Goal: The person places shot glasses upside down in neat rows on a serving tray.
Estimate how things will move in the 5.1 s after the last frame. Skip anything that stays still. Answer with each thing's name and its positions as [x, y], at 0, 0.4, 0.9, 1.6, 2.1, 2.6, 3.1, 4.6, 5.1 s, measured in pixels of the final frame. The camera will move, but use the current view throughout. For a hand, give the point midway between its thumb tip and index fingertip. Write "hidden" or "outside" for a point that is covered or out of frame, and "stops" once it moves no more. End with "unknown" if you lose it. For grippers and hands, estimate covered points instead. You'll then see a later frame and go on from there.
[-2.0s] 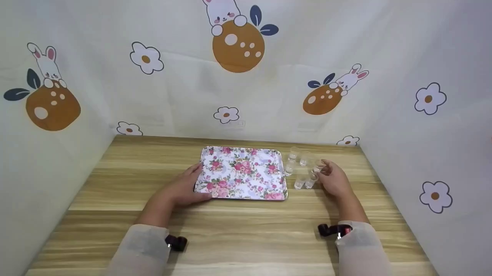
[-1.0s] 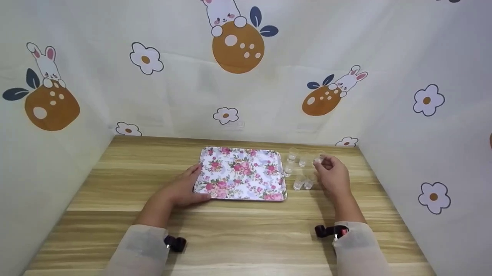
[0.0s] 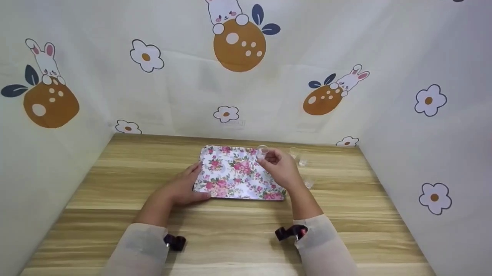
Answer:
clear shot glass: [262, 153] [235, 156] [221, 160] [214, 173] [211, 180] stops
right hand: [256, 159] [230, 161] [217, 166] [211, 174] [207, 180] [223, 168] [269, 164] [304, 186] [306, 183]

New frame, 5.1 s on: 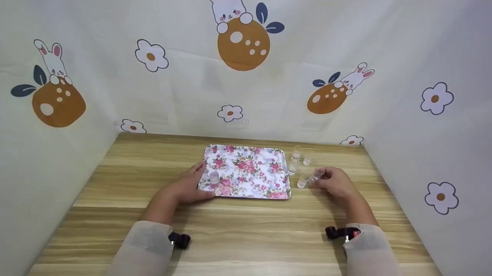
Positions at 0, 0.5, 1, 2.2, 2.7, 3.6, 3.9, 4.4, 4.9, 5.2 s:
clear shot glass: [315, 177] [318, 164] [287, 159] [225, 161] [228, 170] [228, 178] stops
right hand: [310, 182] [312, 167] [280, 164] [223, 162] [224, 169] [231, 165] [254, 155] [294, 148] [309, 150] [308, 156]

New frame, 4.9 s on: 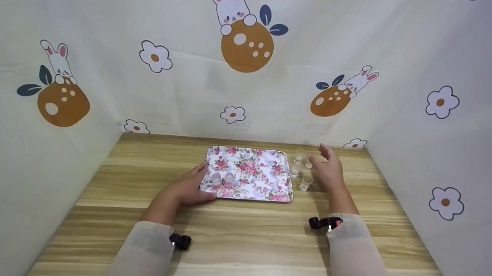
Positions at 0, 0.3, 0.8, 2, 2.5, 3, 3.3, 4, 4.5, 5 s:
clear shot glass: [310, 161] [310, 161] [311, 161] [315, 150] [283, 149] [255, 153] [250, 156] [246, 164] [242, 178] [241, 180]
right hand: [312, 152] [311, 158] [308, 164] [311, 155] [277, 156] [250, 161] [244, 164] [239, 166] [236, 178] [240, 171]

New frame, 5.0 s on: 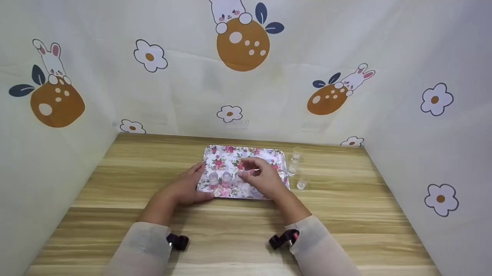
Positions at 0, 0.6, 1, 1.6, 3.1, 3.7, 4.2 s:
clear shot glass: [302, 182] [302, 182] [302, 182] [303, 181] [295, 165] [259, 160] [253, 157]
right hand: [237, 170] [278, 166] [294, 166] [298, 181] [290, 171] [254, 167] [250, 164]

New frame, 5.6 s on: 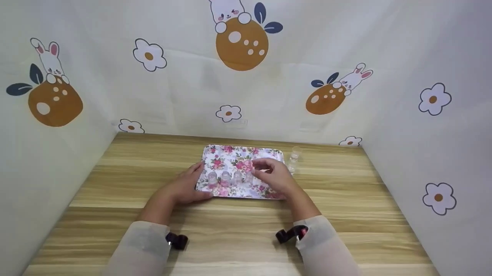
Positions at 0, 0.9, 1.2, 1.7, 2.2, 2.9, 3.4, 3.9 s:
clear shot glass: [292, 166] [292, 166] [292, 166] [292, 168] [293, 166] [284, 157] [272, 158] [265, 164]
right hand: [250, 170] [293, 160] [289, 168] [288, 172] [289, 170] [279, 163] [266, 166] [264, 164]

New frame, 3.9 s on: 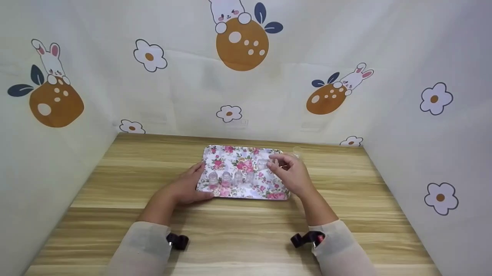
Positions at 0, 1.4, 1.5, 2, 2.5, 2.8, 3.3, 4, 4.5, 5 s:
clear shot glass: [266, 164] [264, 179] stops
clear shot glass: [297, 153] [297, 153] [297, 153] [297, 153] [296, 155] [296, 155] [295, 155] [288, 153] [281, 153] [281, 164]
right hand: [265, 164] [281, 161] [286, 160] [296, 162] [294, 160] [292, 161] [292, 161] [282, 162] [280, 161] [276, 165]

